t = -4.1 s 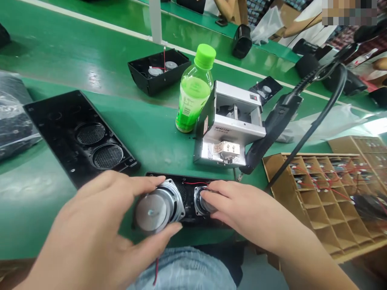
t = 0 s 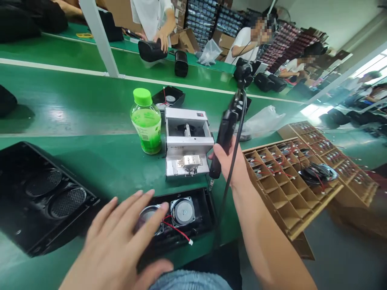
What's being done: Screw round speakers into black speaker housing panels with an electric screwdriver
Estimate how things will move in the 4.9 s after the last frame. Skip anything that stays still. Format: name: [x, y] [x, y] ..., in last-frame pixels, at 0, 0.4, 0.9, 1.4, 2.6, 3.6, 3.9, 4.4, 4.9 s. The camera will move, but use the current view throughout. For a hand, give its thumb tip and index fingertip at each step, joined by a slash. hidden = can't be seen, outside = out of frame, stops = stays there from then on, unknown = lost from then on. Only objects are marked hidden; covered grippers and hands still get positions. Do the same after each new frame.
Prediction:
black electric screwdriver: [224, 141] [288, 110] [209, 99] [220, 105] [232, 168] [228, 167] [225, 169] [220, 167] [220, 170]
left hand: [155, 245]/[163, 208] [167, 236]/[185, 215] [185, 244]/[185, 215] [185, 245]/[184, 216] [178, 220]/[182, 205] [176, 210]/[182, 209] [175, 209]/[182, 208] [175, 209]/[182, 206] [177, 218]/[183, 206]
right hand: [216, 142]/[221, 136] [315, 112]/[257, 104] [274, 89]/[204, 107] [312, 91]/[208, 105] [332, 169]/[231, 149] [218, 174]/[223, 161] [219, 175]/[221, 161] [241, 170]/[219, 160] [227, 176]/[215, 160]

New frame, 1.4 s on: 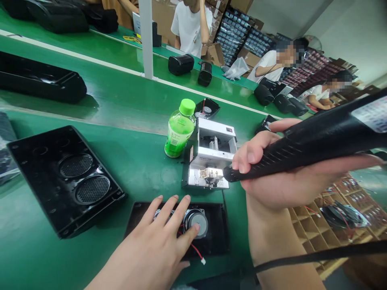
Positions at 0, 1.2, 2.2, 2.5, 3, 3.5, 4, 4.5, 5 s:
black electric screwdriver: [314, 141] [299, 202] [281, 197] [276, 198] [273, 195] [276, 199] [289, 208] [317, 192] [292, 147]
left hand: [195, 260]/[197, 227] [190, 230]/[197, 216] [192, 220]/[196, 219] [192, 219]/[197, 219] [192, 219]/[197, 217] [190, 228]/[197, 217] [188, 228]/[197, 217] [190, 232]/[196, 220] [193, 231]/[195, 217]
right hand: outside/[268, 129] outside/[285, 178] [254, 196]/[266, 185] [256, 197]/[262, 184] [287, 200]/[261, 183] [269, 202]/[258, 182] [307, 226]/[244, 188] unknown

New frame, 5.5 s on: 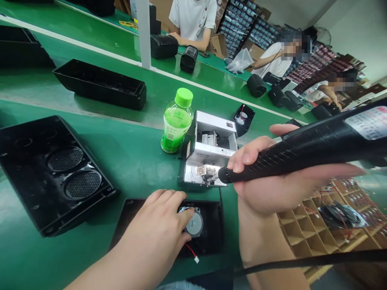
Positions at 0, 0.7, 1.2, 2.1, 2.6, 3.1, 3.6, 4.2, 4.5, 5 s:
black electric screwdriver: [311, 147] [312, 140] [336, 265] [281, 255] [281, 289] outside [325, 161] [271, 223] [233, 216] [217, 206]
left hand: [188, 228]/[191, 214] [186, 230]/[192, 216] [183, 227]/[195, 212] [186, 228]/[192, 215] [187, 232]/[195, 215] [186, 233]/[195, 216] [201, 264]/[202, 241] [188, 270]/[196, 248] stops
right hand: outside/[271, 131] [359, 143]/[268, 119] outside/[340, 223] [337, 274]/[282, 226] [269, 266]/[272, 263] [277, 282]/[257, 266] unknown

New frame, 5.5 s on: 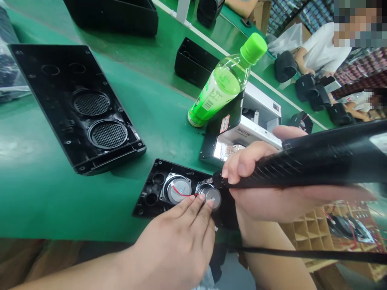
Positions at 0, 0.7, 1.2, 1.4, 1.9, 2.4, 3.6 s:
black electric screwdriver: [308, 161] [319, 165] [339, 189] [336, 191] [321, 180] [324, 177] [373, 175]

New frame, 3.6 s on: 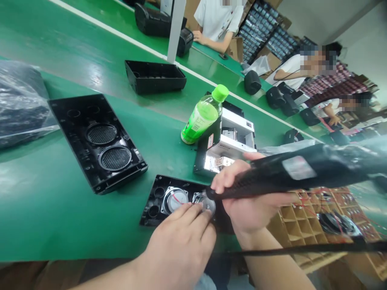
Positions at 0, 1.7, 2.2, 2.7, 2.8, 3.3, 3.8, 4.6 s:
black electric screwdriver: [287, 172] hidden [259, 245] [245, 265] [241, 271] [271, 274] [296, 211] [323, 147]
left hand: [208, 234]/[212, 228] [186, 207]/[186, 215] [185, 206]/[182, 218] [184, 208]/[183, 216] [183, 210]/[182, 218] [180, 207]/[185, 209] [174, 200]/[188, 202] [176, 203]/[185, 201]

